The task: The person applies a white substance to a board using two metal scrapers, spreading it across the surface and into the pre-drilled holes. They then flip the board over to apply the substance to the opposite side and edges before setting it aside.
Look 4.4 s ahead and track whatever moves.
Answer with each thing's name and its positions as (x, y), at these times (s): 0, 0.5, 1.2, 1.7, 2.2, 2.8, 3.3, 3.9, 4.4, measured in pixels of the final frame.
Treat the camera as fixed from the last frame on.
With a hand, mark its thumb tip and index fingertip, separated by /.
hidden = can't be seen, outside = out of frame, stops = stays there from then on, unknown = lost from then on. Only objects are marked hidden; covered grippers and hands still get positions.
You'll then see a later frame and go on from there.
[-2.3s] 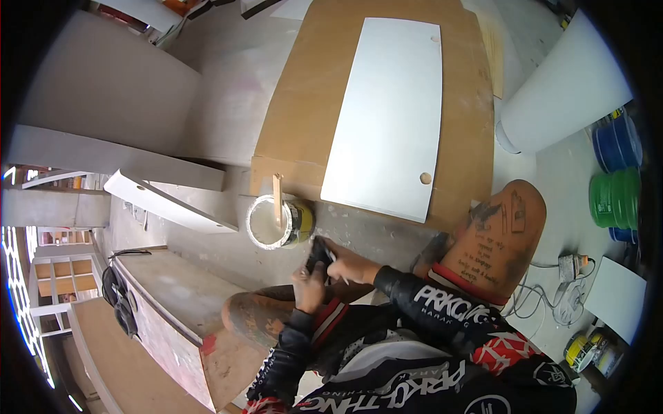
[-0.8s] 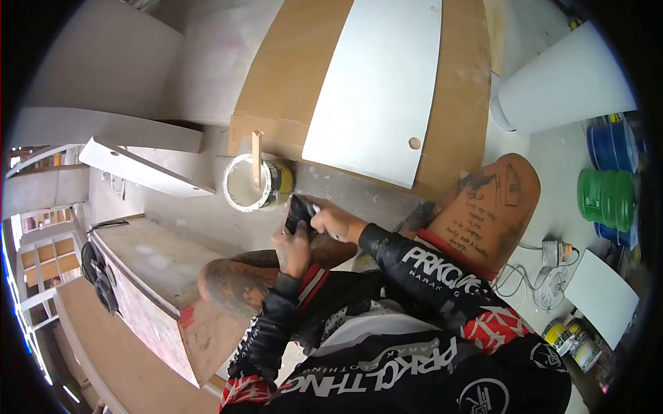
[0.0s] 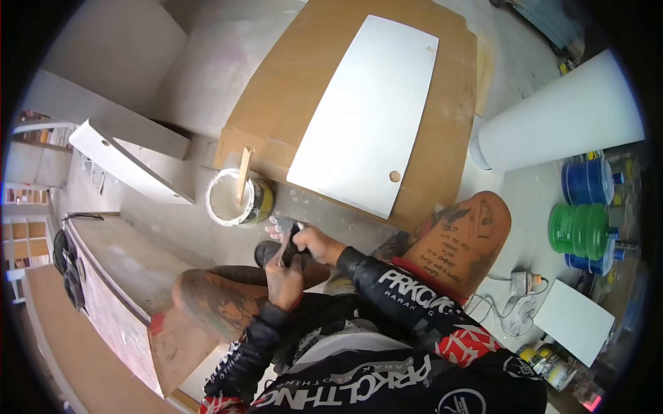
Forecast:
metal scraper: (287, 242) (287, 242) (263, 256) (270, 232) (268, 232) (283, 235) (263, 231) (264, 237) (168, 192)
metal scraper: hidden hidden (318, 231) (331, 243) (315, 242) (314, 251) (308, 246) (301, 241) (281, 206)
left hand: (296, 257)/(291, 235) (292, 252)/(294, 238) (267, 257)/(262, 232) (273, 236)/(272, 231) (272, 236)/(264, 222) (286, 243)/(281, 226) (265, 240)/(265, 242) (244, 230)/(251, 228) (156, 200)/(159, 195)
right hand: (296, 245)/(274, 218) (296, 245)/(278, 221) (313, 217)/(314, 222) (325, 230)/(332, 244) (314, 230)/(313, 240) (316, 234)/(314, 238) (307, 251)/(299, 228) (315, 250)/(303, 236) (274, 180)/(276, 179)

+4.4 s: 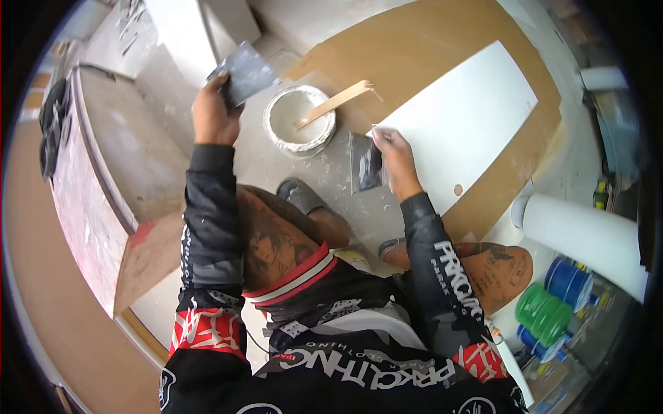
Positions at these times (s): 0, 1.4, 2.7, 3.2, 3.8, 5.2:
metal scraper: (243, 75) (287, 120) (334, 99) (443, 166) (427, 112) (316, 60)
metal scraper: (366, 162) (325, 141) (365, 155) (514, 220) (472, 139) (511, 50)
wooden stirring stick: (334, 103) (303, 53) hidden (335, 98) stops
left hand: (221, 77)/(227, 72) (285, 133)/(279, 119) (306, 148)/(330, 127) (427, 135)/(444, 144) (423, 89)/(427, 88) (300, 40)/(309, 49)
right hand: (376, 134)/(373, 132) (294, 34)/(300, 21) (386, 108)/(363, 95) (498, 257)/(506, 262) (489, 165)/(468, 151) (514, 49)/(512, 42)

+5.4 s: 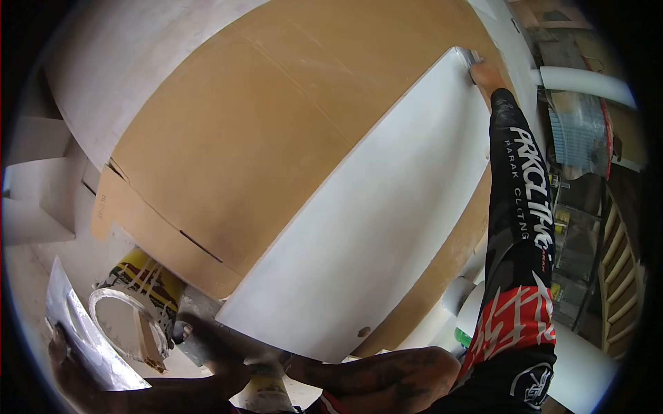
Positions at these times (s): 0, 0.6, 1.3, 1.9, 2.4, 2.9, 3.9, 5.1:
metal scraper: (88, 334) (77, 347) (77, 396) (118, 410) outside (285, 402) (260, 358) outside
metal scraper: (470, 64) (455, 79) (345, 196) (230, 374) outside (492, 215) (478, 91) (283, 307)
right hand: (476, 65)/(474, 53) (465, 91)/(452, 73) (352, 219)/(336, 183) (252, 384)/(233, 368) outside (497, 243)/(498, 228) (481, 90)/(481, 85) (296, 320)/(280, 300)

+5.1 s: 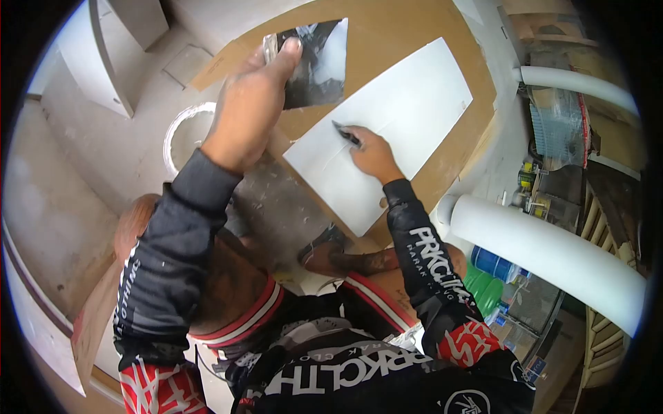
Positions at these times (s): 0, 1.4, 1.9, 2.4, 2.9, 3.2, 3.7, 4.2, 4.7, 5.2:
metal scraper: (309, 65) (407, 119) (366, 114) (359, 109) (382, 88) (353, 68) (346, 89) (364, 149) (455, 158) (369, 110)
metal scraper: (347, 135) (480, 120) (459, 72) (466, 77) (453, 77) (421, 98) (332, 182) (449, 242) (441, 204) (478, 88)
left hand: (296, 49)/(301, 52) (380, 139)/(419, 124) (360, 129)/(371, 112) (348, 126)/(370, 103) (373, 103)/(377, 86) (345, 66)/(334, 67) (337, 68)/(340, 80) (348, 114)/(362, 123) (425, 175)/(462, 172) (352, 129)/(381, 107)
right hand: (354, 146)/(346, 130) (488, 130)/(485, 121) (461, 79)/(461, 77) (465, 75)/(465, 74) (455, 83)/(450, 74) (426, 108)/(418, 95) (338, 193)/(333, 174) (436, 248)/(453, 226) (460, 186)/(450, 173) (481, 96)/(480, 94)

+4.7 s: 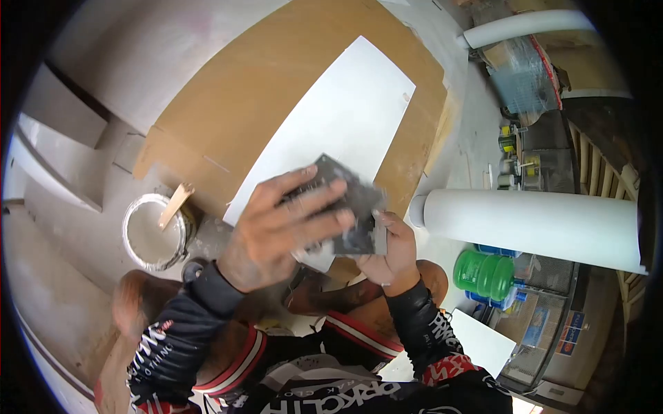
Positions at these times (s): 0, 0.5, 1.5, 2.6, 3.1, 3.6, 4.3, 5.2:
metal scraper: (334, 197) (262, 164) (270, 164) (224, 194) (259, 235) (237, 171) (211, 171) (219, 205)
metal scraper: (365, 235) (414, 74) (396, 71) (293, 251) (365, 280) (377, 108) (386, 82) (269, 286)
left hand: (304, 228)/(342, 212) (247, 192)/(270, 157) (252, 188)/(272, 156) (212, 211)/(220, 179) (245, 237)/(255, 219) (198, 163)/(214, 147) (181, 158)/(192, 146) (190, 195)/(205, 184)
right hand: (383, 208)/(368, 198) (419, 81)/(418, 79) (401, 75)/(399, 68) (300, 263)/(294, 245) (364, 286)/(360, 262) (394, 122)/(381, 107) (389, 89)/(385, 79) (289, 292)/(274, 275)

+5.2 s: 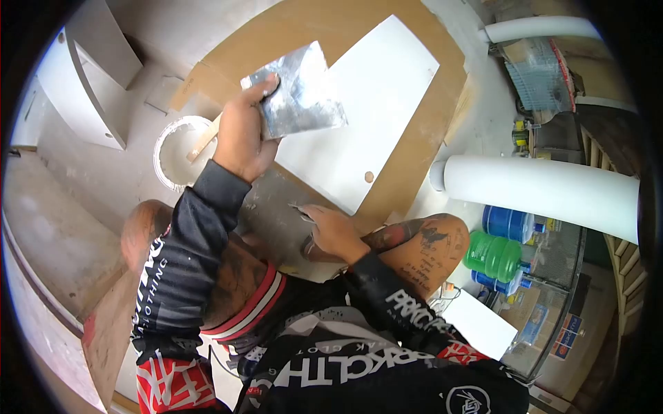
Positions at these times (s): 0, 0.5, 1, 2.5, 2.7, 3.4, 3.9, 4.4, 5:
metal scraper: (295, 93) (351, 117) (357, 103) (336, 86) (342, 73) (322, 72) (346, 116) (299, 88) (309, 85)
metal scraper: (302, 213) (378, 164) (450, 78) (427, 63) (417, 80) (334, 196) (380, 140) (436, 62) (407, 77)
left hand: (272, 79)/(285, 76) (336, 89)/(352, 97) (334, 124)/(369, 101) (318, 100)/(341, 78) (316, 88)/(343, 63) (316, 81)/(319, 69) (334, 92)/(346, 103) (283, 67)/(282, 70) (289, 65)/(293, 69)
right hand: (322, 221)/(309, 202) (384, 180)/(381, 152) (462, 85)/(458, 81) (430, 68)/(425, 62) (420, 85)/(414, 77) (339, 209)/(335, 193) (386, 164)/(378, 138) (435, 66)/(434, 57) (414, 88)/(408, 74)

